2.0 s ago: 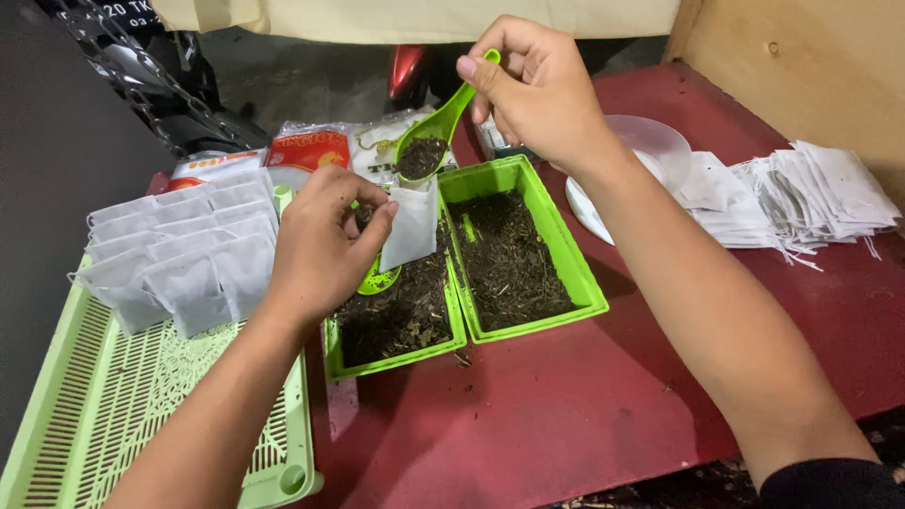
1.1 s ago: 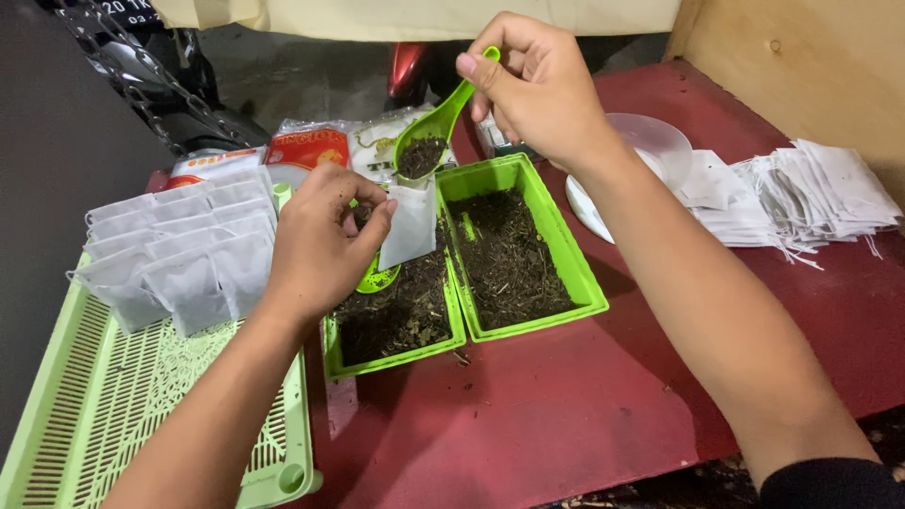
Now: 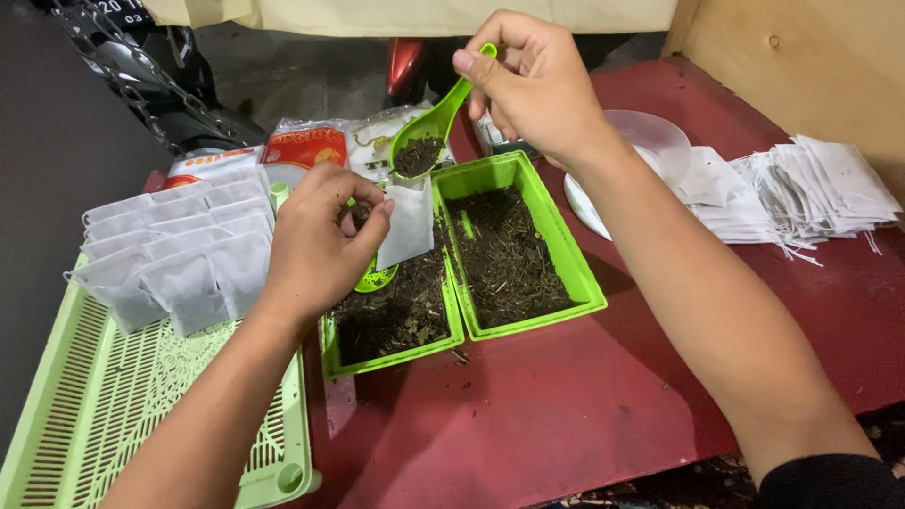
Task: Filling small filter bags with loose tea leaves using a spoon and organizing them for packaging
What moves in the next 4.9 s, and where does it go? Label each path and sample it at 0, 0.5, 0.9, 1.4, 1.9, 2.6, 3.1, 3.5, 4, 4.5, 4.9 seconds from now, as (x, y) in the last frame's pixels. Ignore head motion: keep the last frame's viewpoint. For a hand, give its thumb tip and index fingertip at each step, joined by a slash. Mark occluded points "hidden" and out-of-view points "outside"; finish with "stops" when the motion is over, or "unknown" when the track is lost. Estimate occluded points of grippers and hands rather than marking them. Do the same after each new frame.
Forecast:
white filter bag: (407, 222) (406, 223) (406, 223) (406, 224) (406, 220) (404, 224) (395, 213) (391, 211) (395, 216) stops
green plastic spoon: (434, 123) (431, 124) (430, 124) (429, 123) (434, 120) (456, 139) (491, 213) (486, 208) (478, 185) (478, 185) (486, 188)
left hand: (383, 206)/(379, 210) (382, 209)/(380, 211) (381, 209)/(379, 211) (382, 208)/(380, 212) (382, 208)/(377, 212) (390, 205)/(375, 212) (370, 196)/(364, 197) (363, 188)/(355, 192) (379, 198)/(369, 200) stops
right hand: (454, 55)/(468, 66) (452, 54)/(466, 67) (452, 55)/(466, 67) (450, 56)/(464, 68) (461, 48)/(476, 64) (469, 57)/(485, 78) (497, 161)/(494, 164) (495, 177)/(492, 170) (485, 154)/(483, 135) stops

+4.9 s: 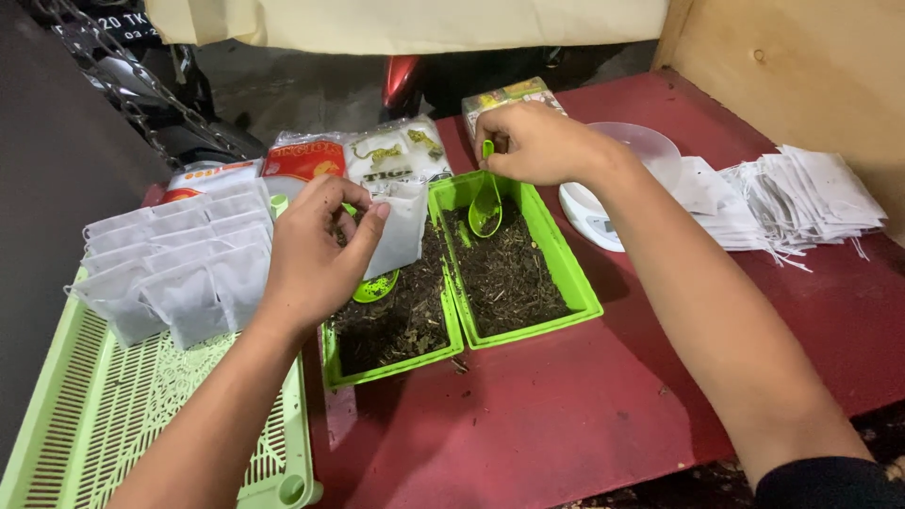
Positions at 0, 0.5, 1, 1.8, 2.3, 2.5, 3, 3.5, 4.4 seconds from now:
green plastic spoon: (486, 199) (480, 197) (469, 213) (480, 241) (482, 248) (479, 248) (478, 262) stops
green tray of fine tea leaves: (512, 259) (512, 259) (510, 261) (529, 304) (535, 316) (534, 316) (543, 318) stops
green tray of coarse tea leaves: (390, 301) (390, 301) (390, 301) (390, 301) (390, 301) (390, 301) (390, 301) (388, 301) (397, 341)
green plastic spoon: (378, 284) (378, 284) (378, 284) (378, 284) (378, 284) (378, 284) (378, 284) (384, 277) (397, 312)
left hand: (378, 209)/(366, 212) (381, 206)/(366, 208) (376, 202)/(364, 208) (377, 205)/(365, 209) (381, 205)/(367, 210) (377, 203)/(365, 207) (366, 196)/(356, 203) (367, 197)/(357, 203) (378, 199)/(362, 204)
right hand: (488, 163)/(484, 153) (484, 170)/(479, 161) (469, 174)/(465, 171) (466, 200)/(465, 195) (466, 212)/(475, 207) (463, 210)/(470, 206) (426, 184)/(415, 175) (416, 201)/(393, 198) (423, 224)/(414, 226)

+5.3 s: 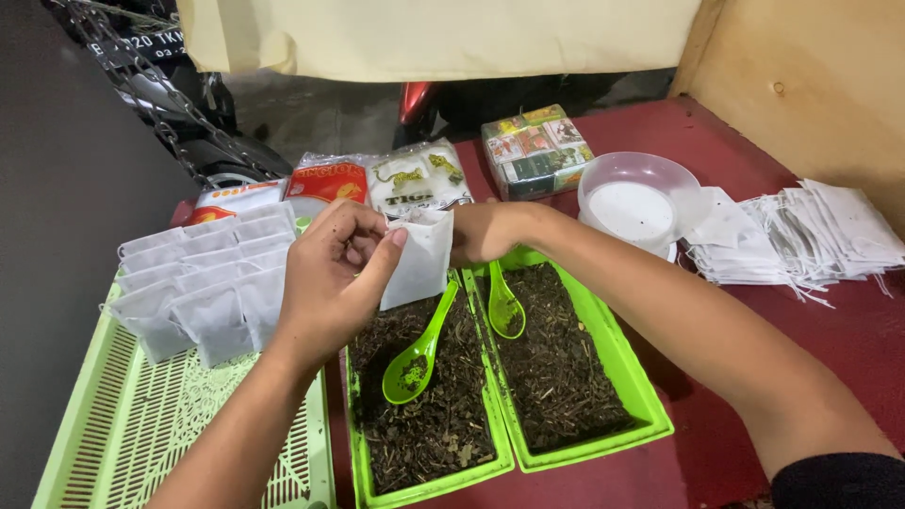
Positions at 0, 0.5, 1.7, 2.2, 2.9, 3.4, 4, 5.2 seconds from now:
white filter bag: (419, 256) (418, 257) (451, 282) (451, 291) stops
green plastic spoon: (503, 300) (503, 300) (522, 289) (556, 280) (571, 304) (558, 318) (545, 282) (543, 326)
left hand: (401, 232)/(389, 238) (402, 230)/(391, 238) (433, 257)/(423, 257) (427, 268)/(426, 267) (436, 264)/(429, 263) (440, 262)/(433, 265) stops
right hand: (433, 266)/(444, 261) (443, 241)/(440, 236) (535, 256)/(531, 244) (567, 246)/(561, 232) (566, 259)/(570, 259) (561, 271)/(561, 279) (571, 243)/(561, 237) (562, 275)/(551, 280)

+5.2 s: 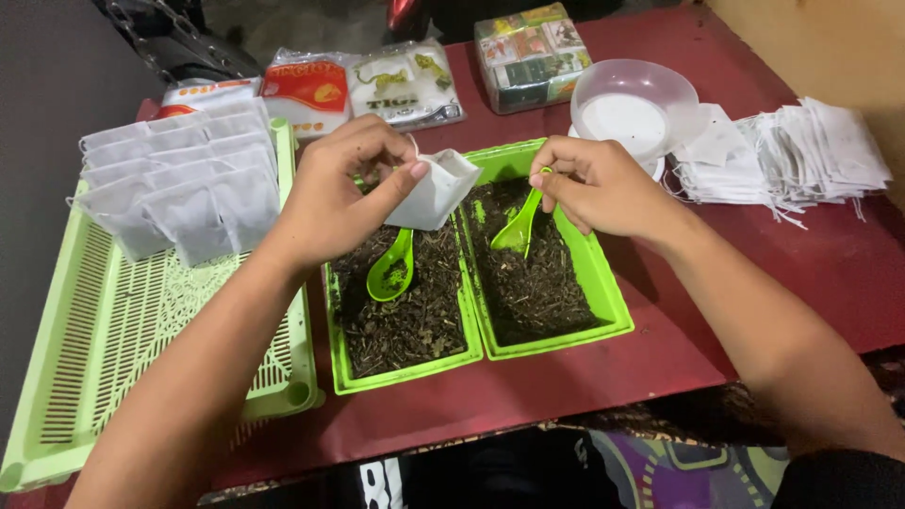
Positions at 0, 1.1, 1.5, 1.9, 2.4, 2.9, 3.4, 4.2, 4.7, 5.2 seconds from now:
green plastic spoon: (520, 223) (534, 187) (527, 176) (547, 201) (533, 230) (531, 211) (533, 168) (531, 94) (521, 95) (517, 88)
right hand: (546, 183)/(535, 187) (572, 143)/(558, 137) (548, 153)/(540, 151) (570, 159)/(562, 166) (552, 190)/(540, 197) (575, 156)/(560, 155) (573, 95)/(565, 102) (588, 4)/(572, 8) (569, 6)/(558, 18) outside/(565, 11)

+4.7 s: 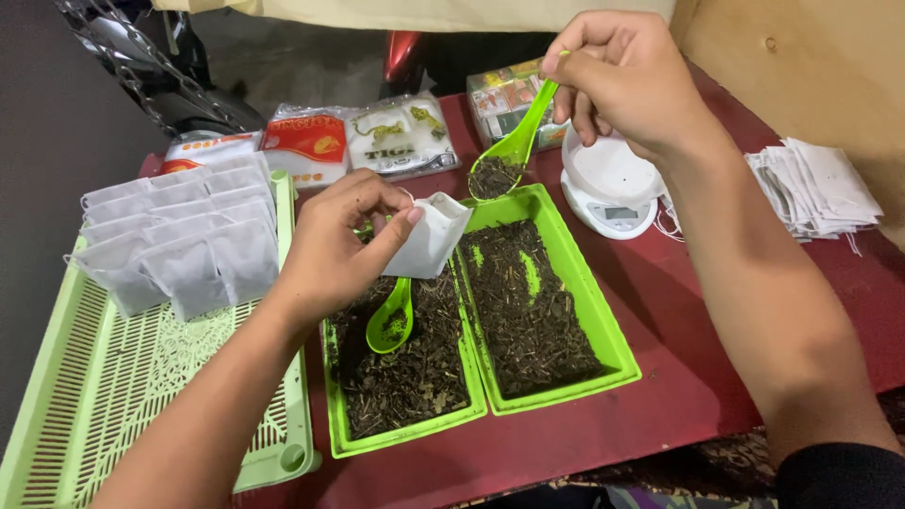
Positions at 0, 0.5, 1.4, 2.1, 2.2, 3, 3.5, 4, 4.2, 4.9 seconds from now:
white filter bag: (428, 238) (429, 236) (428, 238) (427, 239) (428, 238) (430, 239) (429, 239) (430, 233) (426, 223) (427, 195)
green plastic spoon: (513, 147) (509, 141) (494, 141) (488, 139) (488, 138) (484, 141) (490, 136) (509, 154) (514, 182) (518, 243)
left hand: (415, 210)/(407, 219) (416, 209)/(408, 218) (415, 210)/(408, 221) (415, 212)/(407, 219) (415, 209)/(408, 218) (416, 210)/(409, 221) (415, 210)/(410, 219) (409, 203)/(406, 206) (405, 199)/(400, 202) (384, 181)/(379, 186)
right hand: (555, 67)/(545, 78) (547, 56)/(552, 71) (536, 52)/(541, 67) (533, 52)/(534, 69) (529, 51)/(533, 67) (523, 57)/(527, 72) (530, 51)/(534, 64) (541, 81)/(542, 86) (545, 121)/(527, 126) (476, 208)/(473, 188)

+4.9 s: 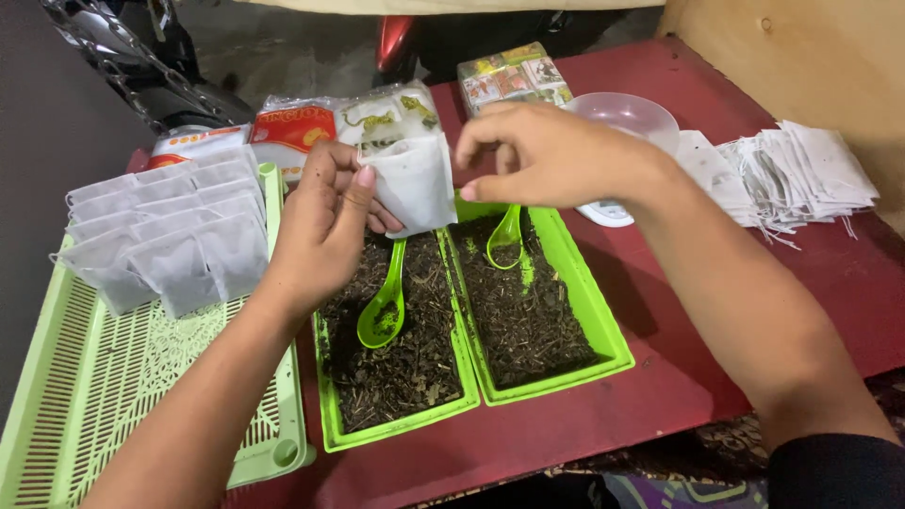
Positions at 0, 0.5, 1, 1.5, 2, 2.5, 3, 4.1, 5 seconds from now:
white filter bag: (413, 185) (416, 171) (407, 168) (417, 171) (428, 185) (422, 180) (418, 179) (434, 187) (440, 189)
left hand: (369, 172)/(364, 177) (409, 199)/(390, 164) (427, 222)/(420, 174) (437, 216)/(431, 189) (442, 228)/(433, 204) (434, 229)/(426, 203) (434, 225)/(424, 205) (442, 229)/(440, 216) (441, 230)/(424, 234)
right hand: (464, 198)/(461, 177) (449, 166)/(464, 166) (439, 171)/(458, 170) (441, 201)/(439, 189) (526, 179)/(559, 223) (543, 164)/(590, 239) (547, 160)/(596, 228) (469, 239)/(470, 209) (514, 193)/(510, 179)

